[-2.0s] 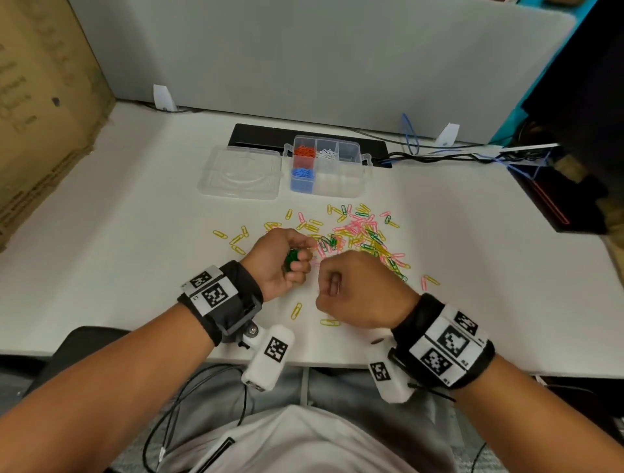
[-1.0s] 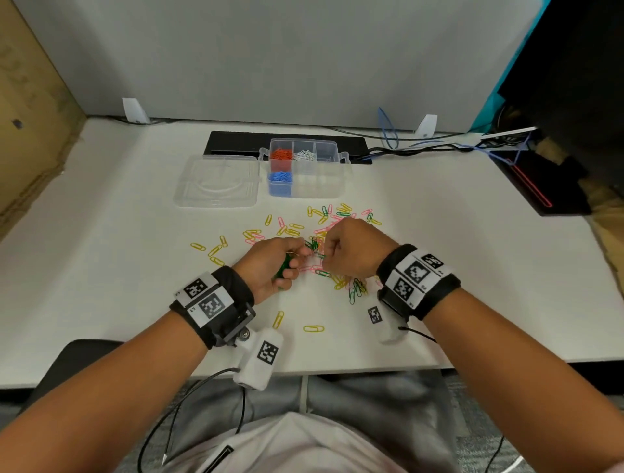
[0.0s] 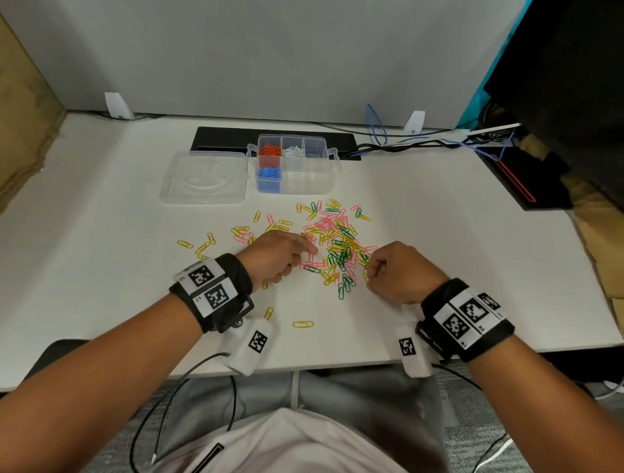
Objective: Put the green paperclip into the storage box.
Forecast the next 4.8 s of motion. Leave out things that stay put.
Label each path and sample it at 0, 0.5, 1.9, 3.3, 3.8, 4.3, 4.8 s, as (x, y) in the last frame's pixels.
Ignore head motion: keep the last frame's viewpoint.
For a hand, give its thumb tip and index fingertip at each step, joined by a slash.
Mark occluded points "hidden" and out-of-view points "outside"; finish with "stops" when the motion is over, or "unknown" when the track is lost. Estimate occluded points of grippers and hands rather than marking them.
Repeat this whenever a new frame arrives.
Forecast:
bunch of green paperclips: hidden hidden (302, 259) (292, 157) (294, 176) stops
left hand: (303, 247)/(316, 255) (314, 274)/(315, 269) (315, 249)/(314, 248) (283, 136)/(296, 131) (284, 133)/(292, 131) (286, 123)/(287, 124) (300, 210)/(304, 212)
right hand: (374, 281)/(372, 284) (340, 291)/(346, 290) (326, 268)/(336, 261) (345, 245)/(345, 248) (348, 245)/(346, 249) (349, 249)/(347, 252) (338, 240)/(337, 244)

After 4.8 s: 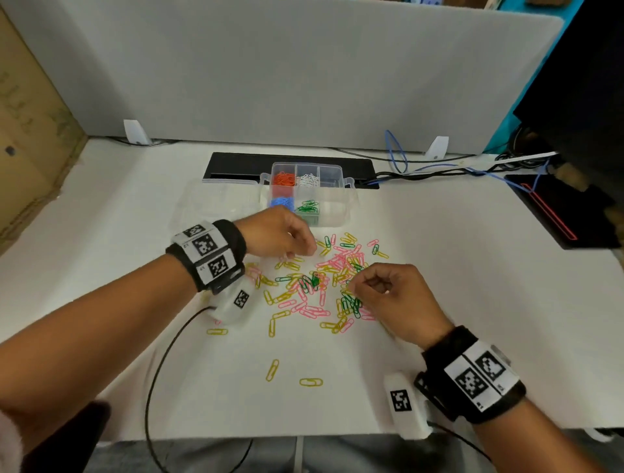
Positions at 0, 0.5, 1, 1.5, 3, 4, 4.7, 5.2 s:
bunch of green paperclips: hidden hidden (294, 257) (280, 265) (337, 298) (334, 284) (324, 276) (317, 269)
left hand: (312, 250)/(316, 252) (304, 281)/(307, 283) (289, 259)/(302, 255) (292, 241)/(288, 255) (347, 279)/(360, 286) (346, 256)/(353, 267) (341, 287)/(340, 287) (323, 257)/(312, 257)
right hand: (353, 287)/(350, 291) (333, 277)/(328, 285) (323, 276)/(313, 284) (299, 242)/(297, 242) (348, 273)/(353, 280) (353, 267)/(357, 275) (360, 309)/(360, 309) (362, 307)/(363, 309)

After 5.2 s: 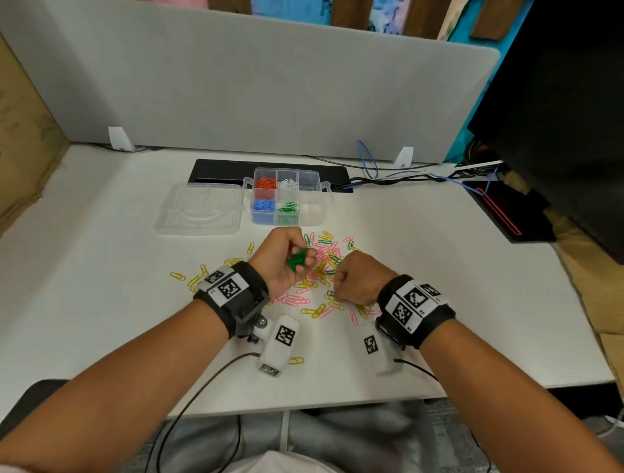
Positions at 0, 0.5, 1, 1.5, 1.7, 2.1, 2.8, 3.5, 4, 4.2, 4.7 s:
bunch of green paperclips: (297, 258) (298, 273) (304, 271) (302, 268) (297, 276) hidden hidden (328, 252) (321, 239) (319, 234) (313, 223)
left hand: (303, 248)/(293, 247) (315, 260)/(315, 261) (315, 268)/(313, 272) (314, 262)/(311, 265) (311, 256)/(311, 264) (354, 248)/(349, 267) (356, 285)/(364, 287) (338, 238)/(341, 241) (326, 235)/(326, 237) (327, 242)/(321, 237) (317, 219)/(317, 219)
right hand: (339, 294)/(340, 296) (341, 288)/(338, 293) (345, 295)/(340, 299) (331, 301)/(336, 302) (332, 279)/(330, 277) (374, 288)/(372, 294) (387, 283)/(387, 286) (345, 229)/(354, 236) (356, 238)/(359, 239) (344, 260)/(339, 256) (342, 255)/(349, 261)

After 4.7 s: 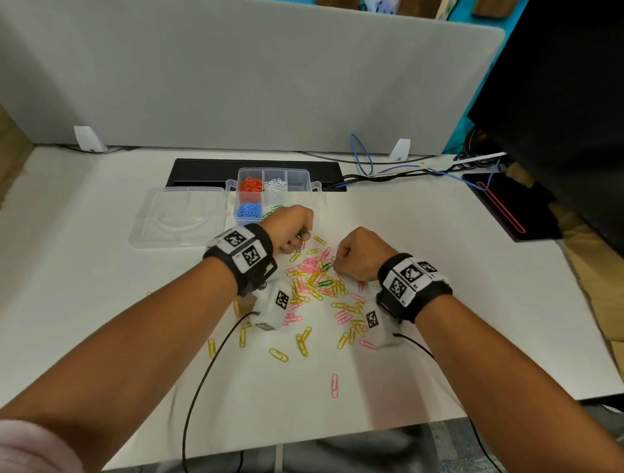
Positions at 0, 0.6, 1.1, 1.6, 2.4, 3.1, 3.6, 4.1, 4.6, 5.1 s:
bunch of green paperclips: (302, 232) (306, 248) (309, 261) (283, 257) (237, 250) (254, 261) (252, 263) (282, 243) (272, 190) (277, 212)
left hand: (307, 228)/(307, 227) (317, 236)/(307, 249) (324, 251)/(333, 265) (331, 285)/(320, 281) (248, 235)/(236, 245) (263, 242)/(255, 253) (261, 242)/(254, 254) (284, 213)/(291, 219) (270, 148)/(273, 162) (269, 168)/(283, 162)
right hand: (335, 265)/(343, 272) (330, 260)/(324, 265) (350, 251)/(344, 253) (337, 243)/(334, 242) (296, 238)/(304, 230) (301, 248)/(308, 244) (301, 245)/(307, 242) (281, 210)/(287, 212) (355, 259)/(359, 269) (371, 277)/(374, 286)

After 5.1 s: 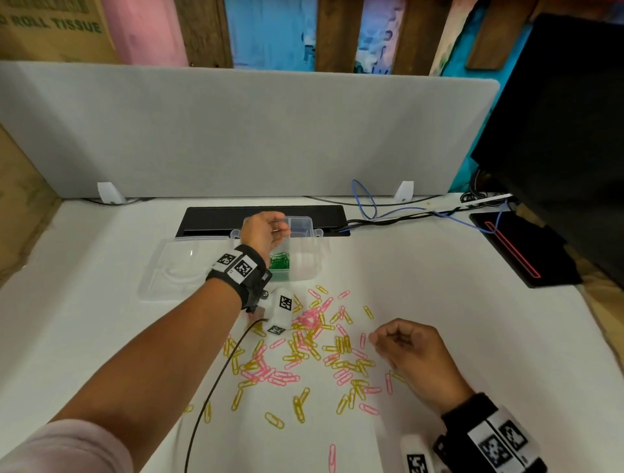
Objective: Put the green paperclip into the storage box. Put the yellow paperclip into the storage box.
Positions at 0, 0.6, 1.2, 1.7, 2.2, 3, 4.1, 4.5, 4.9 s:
left hand: (271, 221)/(283, 215) (275, 233)/(289, 224) (252, 235)/(256, 233) (184, 334)/(183, 325) (186, 413)/(188, 392) (173, 394)/(177, 384) (181, 398)/(169, 401) (179, 333)/(194, 327) (194, 324)/(191, 326)
right hand: (371, 335)/(374, 345) (370, 337)/(372, 346) (362, 341)/(365, 351) (290, 358)/(286, 366) (230, 348)/(257, 316) (237, 338)/(241, 334) (230, 341)/(227, 336) (159, 336)/(168, 333) (233, 334)/(231, 307)

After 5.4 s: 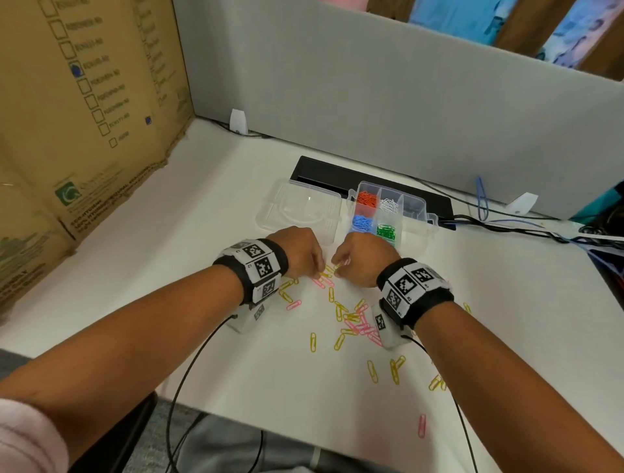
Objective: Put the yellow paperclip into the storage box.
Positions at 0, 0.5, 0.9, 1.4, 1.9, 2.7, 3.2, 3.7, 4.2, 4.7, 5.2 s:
bunch of yellow paperclips: hidden hidden hidden hidden hidden hidden hidden (252, 273) (257, 266) (262, 258) (268, 249)
left hand: (320, 274)/(324, 272) (297, 251)/(296, 257) (302, 256)/(301, 258) (277, 267)/(262, 268) (264, 287)/(268, 275) (281, 276)/(289, 276) (276, 252)/(275, 254) (264, 254)/(266, 265) (283, 238)/(268, 251) (275, 284)/(269, 286) (267, 244)/(268, 249)
right hand: (334, 268)/(331, 259) (326, 254)/(321, 259) (322, 262)/(316, 256) (319, 270)/(314, 271) (308, 285)/(304, 283) (312, 257)/(301, 255) (277, 292)/(286, 272) (295, 281)/(300, 273) (307, 286)/(300, 282) (307, 288)/(292, 285) (306, 289)/(305, 290)

